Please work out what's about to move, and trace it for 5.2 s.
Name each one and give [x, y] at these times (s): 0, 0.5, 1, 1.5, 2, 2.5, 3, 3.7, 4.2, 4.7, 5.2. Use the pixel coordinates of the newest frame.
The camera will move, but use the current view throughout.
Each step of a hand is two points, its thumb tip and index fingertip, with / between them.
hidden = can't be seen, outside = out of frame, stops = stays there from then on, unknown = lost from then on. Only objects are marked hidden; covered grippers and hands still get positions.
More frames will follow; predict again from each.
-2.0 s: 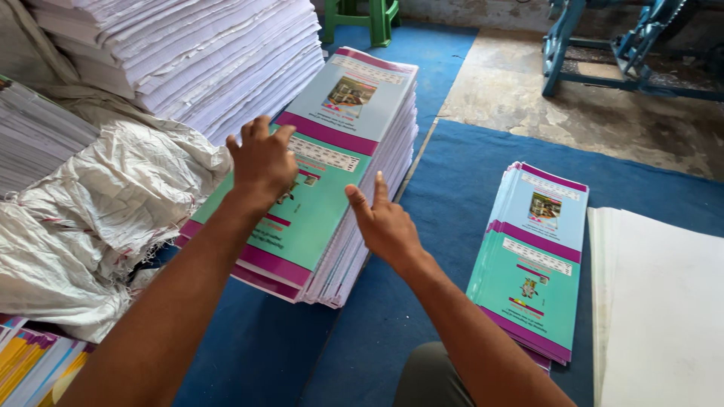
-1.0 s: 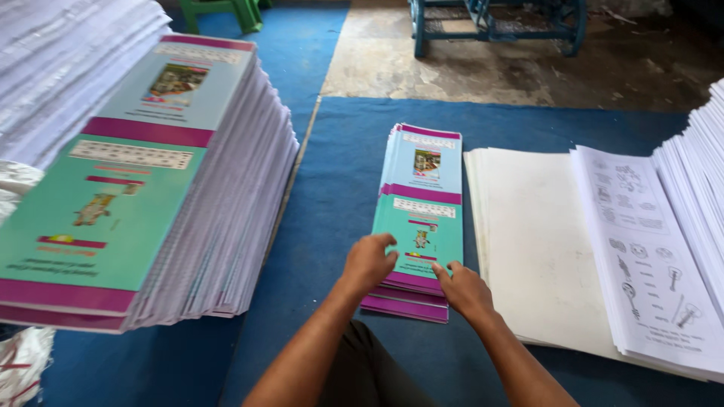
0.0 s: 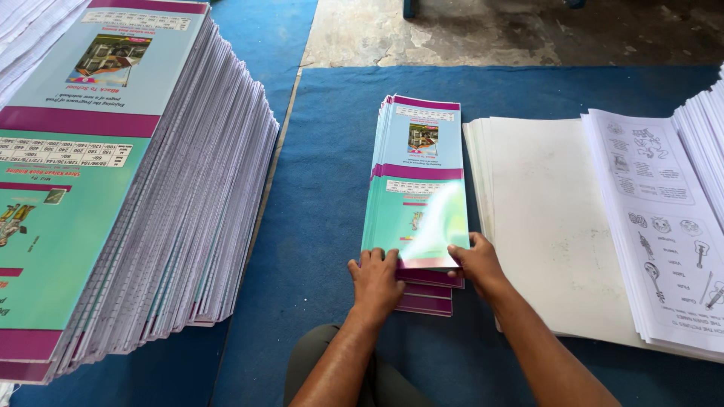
teal and purple notebook cover: [420, 173] [424, 172] [502, 185] [513, 200] [519, 202] [527, 205] [498, 208] [497, 211] [507, 213] [515, 213] [514, 212]
left hand: [400, 284]/[396, 252] [420, 279]/[423, 258] [490, 296]/[492, 265] [552, 326]/[534, 278] [534, 308]/[542, 265] [497, 258]/[495, 255] [435, 267]/[420, 257] [431, 280]/[419, 259] [432, 266]/[421, 244] [448, 266]/[438, 239] [446, 264]/[436, 240]
right hand: [447, 244]/[454, 240] [467, 243]/[456, 238] [544, 262]/[530, 253] [572, 277]/[567, 284] [577, 270]/[569, 277] [594, 269]/[582, 279] [599, 285]/[602, 299] [548, 289]/[564, 262] [536, 308]/[557, 278] [613, 287]/[638, 275] [644, 308]/[652, 300]

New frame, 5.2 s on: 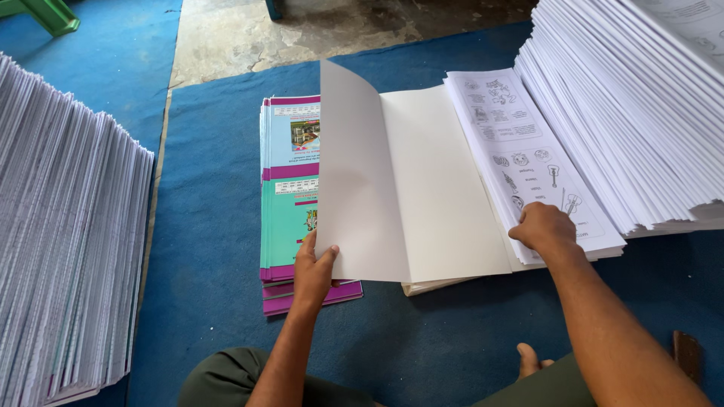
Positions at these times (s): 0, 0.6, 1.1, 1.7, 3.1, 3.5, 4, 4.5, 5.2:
teal and purple notebook cover: [394, 181] [393, 182] [395, 181] [394, 180] [380, 186] [388, 183] [427, 162] [410, 161] [421, 166]
folded bundle of printed pages: [518, 153] [504, 158] [499, 159] [496, 159] [432, 169] [435, 170] hidden hidden hidden
left hand: [334, 247]/[323, 227] [329, 246]/[319, 225] [330, 247]/[318, 227] [329, 246]/[318, 225] [343, 241]/[331, 218] [378, 246]/[395, 233] [399, 265]/[406, 246] [380, 242]/[375, 231] [387, 249]/[388, 233]
right hand: [516, 235]/[522, 227] [517, 198]/[550, 193] [512, 224]/[545, 224] [523, 206]/[527, 215] [474, 213]/[475, 203] [470, 215]/[470, 207] [469, 217]/[469, 209] [451, 221]/[449, 214] [448, 192]/[441, 201]

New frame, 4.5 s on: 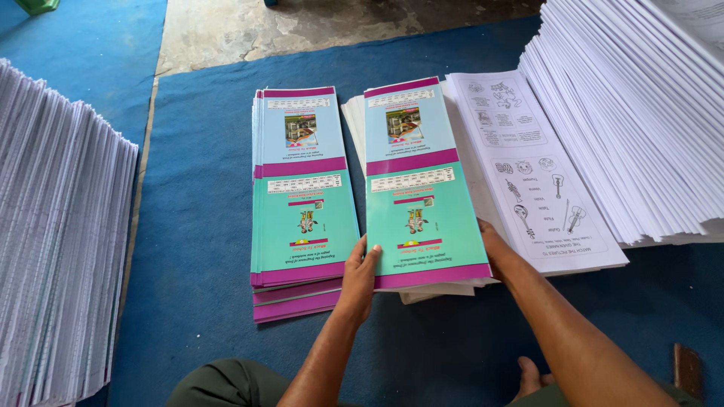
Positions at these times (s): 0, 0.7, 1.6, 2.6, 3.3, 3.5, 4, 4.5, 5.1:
teal and purple notebook cover: [412, 163] [423, 169] [436, 154] [432, 120] [469, 127] [479, 129] [472, 129] [470, 132] [434, 138]
left hand: [378, 248]/[373, 235] [386, 256]/[386, 238] [423, 271]/[421, 257] [393, 157]/[388, 138] [419, 158]/[420, 142] [433, 159]/[431, 146] [425, 155]/[428, 143] [415, 177]/[417, 167] [394, 190]/[392, 185]
right hand: [453, 226]/[450, 219] [451, 197]/[443, 206] [456, 190]/[459, 169] [478, 178]/[490, 151] [486, 161]/[503, 146] [490, 164]/[509, 146] [487, 166]/[501, 147] [494, 172]/[503, 152] [474, 209]/[471, 191]

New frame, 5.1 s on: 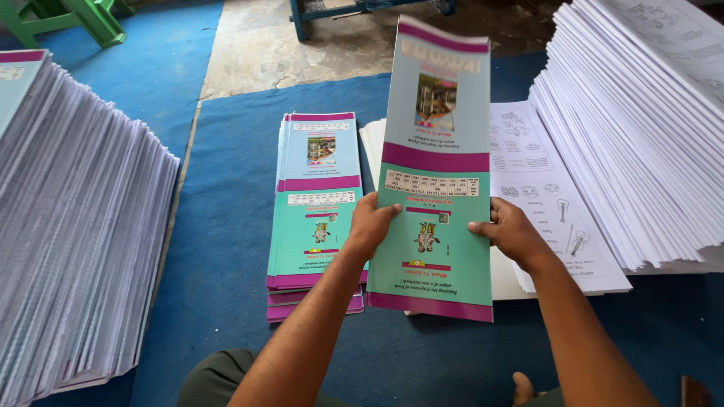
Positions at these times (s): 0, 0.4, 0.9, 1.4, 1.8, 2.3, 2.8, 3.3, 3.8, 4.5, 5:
teal and purple notebook cover: [436, 161] [400, 168] [307, 154] [147, 146] outside outside outside outside outside outside outside
left hand: [397, 205]/[397, 201] [361, 207]/[363, 204] [256, 200]/[265, 199] [84, 204]/[102, 202] outside outside outside outside outside outside [80, 215]/[100, 194]
right hand: [470, 225]/[469, 210] [440, 226]/[438, 208] [346, 217]/[347, 197] [187, 215]/[202, 192] outside/[27, 212] outside outside outside outside outside/[55, 205] [191, 225]/[227, 249]

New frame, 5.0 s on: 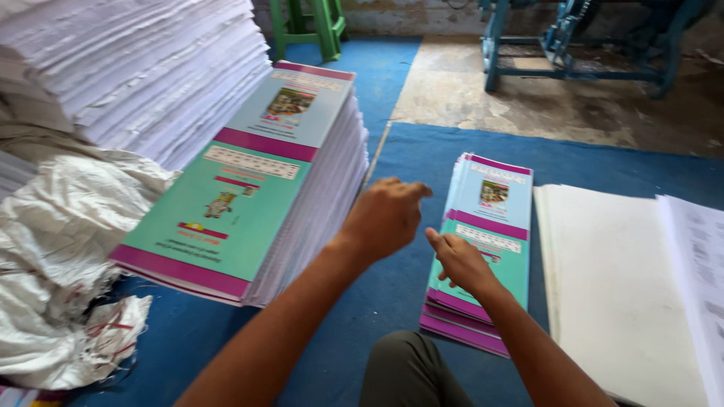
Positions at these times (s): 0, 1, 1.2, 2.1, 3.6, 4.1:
teal and purple notebook cover: [489, 225] [489, 225] [489, 225] [494, 242] [550, 262] [567, 274]
left hand: [414, 204]/[427, 193] [464, 319]/[478, 290] [464, 315]/[472, 303] [486, 315]/[479, 313] [471, 290]/[461, 272] [498, 311]/[487, 294]
right hand: [430, 229]/[435, 255] [503, 323]/[525, 310] [511, 324]/[525, 317] [549, 313]/[529, 317] [661, 343]/[673, 325] [666, 381]/[698, 385]

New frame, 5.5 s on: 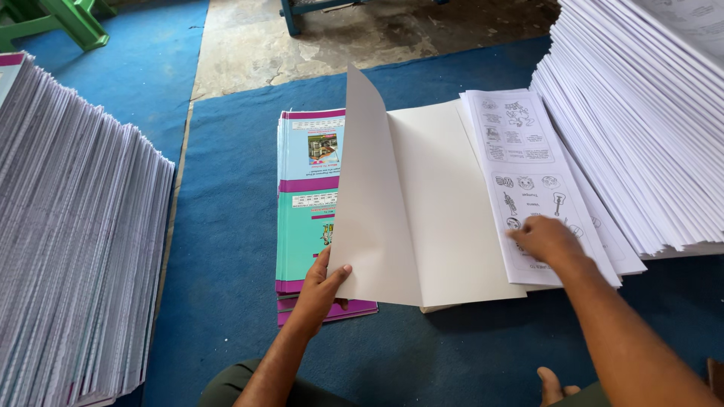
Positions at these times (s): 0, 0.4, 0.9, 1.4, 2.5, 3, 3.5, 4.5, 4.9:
teal and purple notebook cover: [404, 201] [405, 201] [405, 201] [405, 202] [408, 200] [431, 167] [427, 173] [453, 169] [453, 176]
folded bundle of printed pages: [525, 176] [525, 176] [519, 176] [517, 175] [444, 182] [478, 161] [480, 150] [485, 126] [476, 158]
left hand: [349, 265]/[337, 239] [346, 269]/[335, 245] [346, 268]/[333, 243] [344, 269]/[332, 243] [372, 227]/[405, 226] [431, 253]/[426, 239] [410, 242]/[398, 229] [434, 261]/[428, 249] [460, 263]/[452, 250]
right hand: [508, 235]/[525, 236] [543, 238]/[595, 243] [539, 240]/[576, 249] [561, 225]/[564, 218] [490, 223]/[487, 210] [485, 225]/[483, 209] [477, 228]/[474, 217] [484, 192]/[479, 189] [477, 200]/[476, 193]

